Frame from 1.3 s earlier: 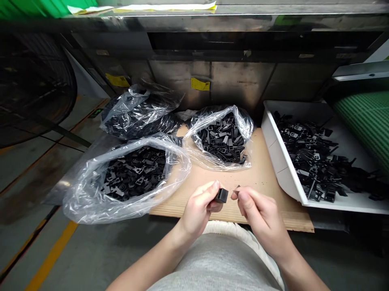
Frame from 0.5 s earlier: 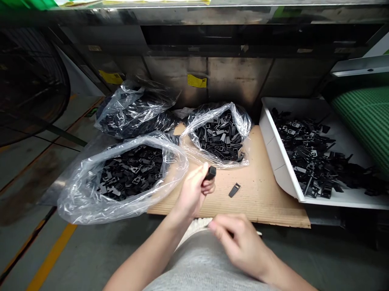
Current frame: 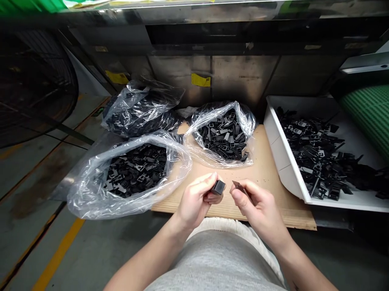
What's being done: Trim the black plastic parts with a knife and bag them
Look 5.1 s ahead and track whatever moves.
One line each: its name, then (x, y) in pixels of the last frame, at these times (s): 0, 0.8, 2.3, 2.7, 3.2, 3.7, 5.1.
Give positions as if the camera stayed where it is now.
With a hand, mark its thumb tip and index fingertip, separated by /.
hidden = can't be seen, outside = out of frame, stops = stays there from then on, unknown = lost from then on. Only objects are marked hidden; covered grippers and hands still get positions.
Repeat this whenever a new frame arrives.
utility knife: (243, 191) (257, 201) (260, 212) (251, 215) (255, 208) (251, 207) (250, 216)
black plastic buckle: (219, 187) (230, 195) (236, 202) (239, 207) (235, 201) (235, 203) (234, 217)
left hand: (219, 174)/(218, 195) (230, 182)/(233, 200) (236, 208)/(246, 199) (238, 207)/(248, 203) (240, 210)/(244, 201) (242, 220)/(247, 212) (221, 215)/(239, 213)
right hand: (231, 193)/(233, 201) (242, 199)/(238, 200) (253, 212)/(245, 216) (251, 219)/(247, 237) (257, 217)/(244, 201) (255, 211)/(247, 200) (253, 220)/(244, 230)

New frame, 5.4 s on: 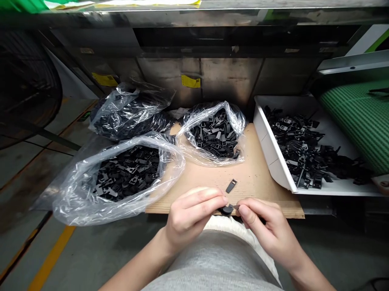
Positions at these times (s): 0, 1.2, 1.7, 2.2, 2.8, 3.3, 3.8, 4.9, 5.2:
utility knife: (239, 209) (250, 207) (260, 201) (252, 199) (241, 198) (255, 179) (242, 193) (234, 205) (242, 189)
flat black slotted clip: (231, 186) (231, 186) (234, 187) (221, 187) (223, 187) (222, 189) (225, 193) (225, 184) (221, 186)
left hand: (216, 208)/(232, 205) (204, 178)/(203, 177) (231, 192)/(231, 186) (221, 194)/(225, 187) (220, 196)/(226, 185) (221, 199)/(228, 189) (225, 201)/(231, 193) (227, 187)/(229, 183) (223, 189)/(225, 190)
right hand: (240, 208)/(241, 226) (254, 187)/(250, 182) (253, 188)/(246, 188) (239, 196)/(234, 176) (236, 200)/(229, 195) (254, 184)/(248, 183) (241, 194)/(236, 195) (220, 200)/(222, 213) (236, 198)/(232, 181)

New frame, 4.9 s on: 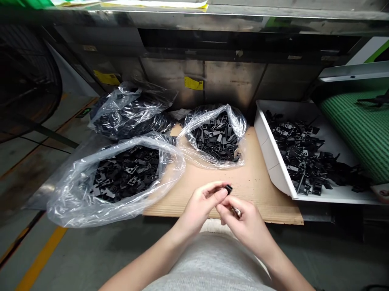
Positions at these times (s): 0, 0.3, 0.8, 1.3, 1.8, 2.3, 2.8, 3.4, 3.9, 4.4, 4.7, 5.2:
utility knife: (235, 212) (244, 195) (235, 200) (237, 202) (239, 205) (240, 208) (248, 205) (225, 208) (208, 202) (198, 205) (202, 209) (232, 198)
flat black slotted clip: (227, 189) (223, 191) (226, 196) (226, 195) (227, 196) (228, 200) (227, 207) (215, 208) (196, 201) (188, 202) (194, 200) (210, 191)
left hand: (229, 193)/(231, 189) (225, 194)/(227, 196) (228, 200)/(232, 205) (228, 197)/(230, 204) (229, 201)/(231, 202) (230, 205)/(233, 203) (228, 201)/(232, 220) (215, 199)/(219, 214) (199, 192)/(200, 208) (191, 193)/(191, 208) (196, 190)/(197, 205) (211, 183)/(211, 199)
right hand: (222, 206)/(224, 219) (237, 204)/(234, 187) (236, 204)/(228, 202) (242, 209)/(231, 202) (241, 213)/(231, 208) (244, 216)/(234, 213) (249, 207)/(238, 206) (225, 205)/(227, 224) (209, 198)/(208, 216) (200, 201)/(200, 218) (199, 207)/(201, 228) (231, 205)/(221, 193)

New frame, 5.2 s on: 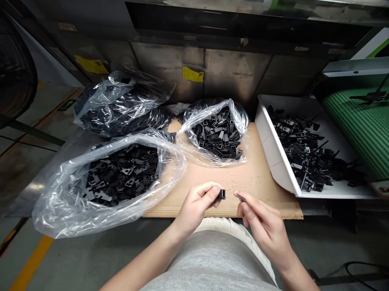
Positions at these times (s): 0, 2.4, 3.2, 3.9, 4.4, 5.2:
utility knife: (244, 201) hidden (247, 206) (266, 196) (288, 185) (266, 175)
black plastic sprue runner: hidden (235, 161) (229, 189) hidden hidden hidden
black plastic buckle: hidden hidden (202, 190) hidden hidden (237, 184)
left hand: (221, 186)/(222, 203) (200, 179)/(200, 180) (198, 190)/(201, 187) unknown
right hand: (243, 209)/(232, 196) (250, 147)/(246, 154) (237, 187)/(234, 187) unknown

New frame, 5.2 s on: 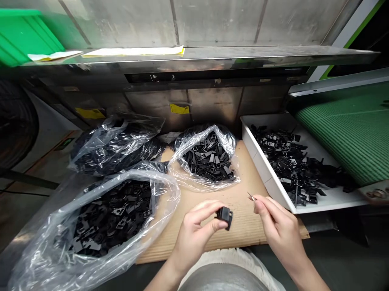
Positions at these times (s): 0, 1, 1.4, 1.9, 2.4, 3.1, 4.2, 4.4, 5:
utility knife: (253, 199) (240, 218) (252, 229) (253, 235) (254, 228) (245, 237) (244, 234) (243, 233) (248, 217)
black plastic buckle: (224, 215) (218, 199) (228, 215) (229, 218) (228, 218) (233, 232) (230, 230) (230, 231) (233, 238)
left hand: (230, 221)/(232, 215) (222, 206)/(221, 194) (233, 223)/(239, 214) (233, 222)/(237, 212) (233, 227)/(233, 213) (226, 235)/(238, 225) (235, 235)/(234, 237) (236, 235)/(236, 240) (241, 244)/(239, 250)
right hand: (255, 206)/(247, 204) (239, 218)/(239, 236) (231, 203)/(238, 211) (234, 216)/(240, 229) (242, 219)/(236, 215) (249, 243)/(241, 245) (249, 239)/(242, 248) (247, 240)/(240, 245) (252, 226)/(247, 232)

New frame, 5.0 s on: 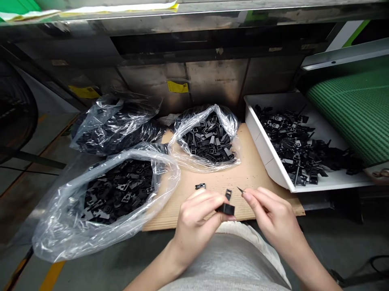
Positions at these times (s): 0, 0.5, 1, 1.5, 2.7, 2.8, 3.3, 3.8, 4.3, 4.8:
utility knife: (244, 192) (243, 211) (245, 215) (248, 214) (255, 213) (251, 208) (230, 203) (225, 213) (230, 213) (231, 209)
black plastic buckle: (227, 209) (229, 207) (235, 212) (233, 213) (230, 202) (224, 199) (217, 202) (216, 209) (214, 205) (219, 207)
left hand: (234, 214)/(232, 220) (236, 215)/(233, 212) (232, 219)/(240, 212) (234, 222)/(242, 214) (229, 208)/(235, 197) (226, 205)/(233, 196) (219, 204)/(224, 198) (217, 211)/(223, 205) (216, 209)/(223, 204) (222, 214)/(227, 212)
right hand: (247, 199)/(242, 205) (246, 214)/(239, 217) (248, 218)/(241, 225) (253, 216)/(244, 220) (238, 206)/(242, 218) (238, 207)/(236, 208) (234, 207)/(223, 207) (225, 216)/(226, 232) (234, 219)/(221, 208) (235, 213)/(227, 205)

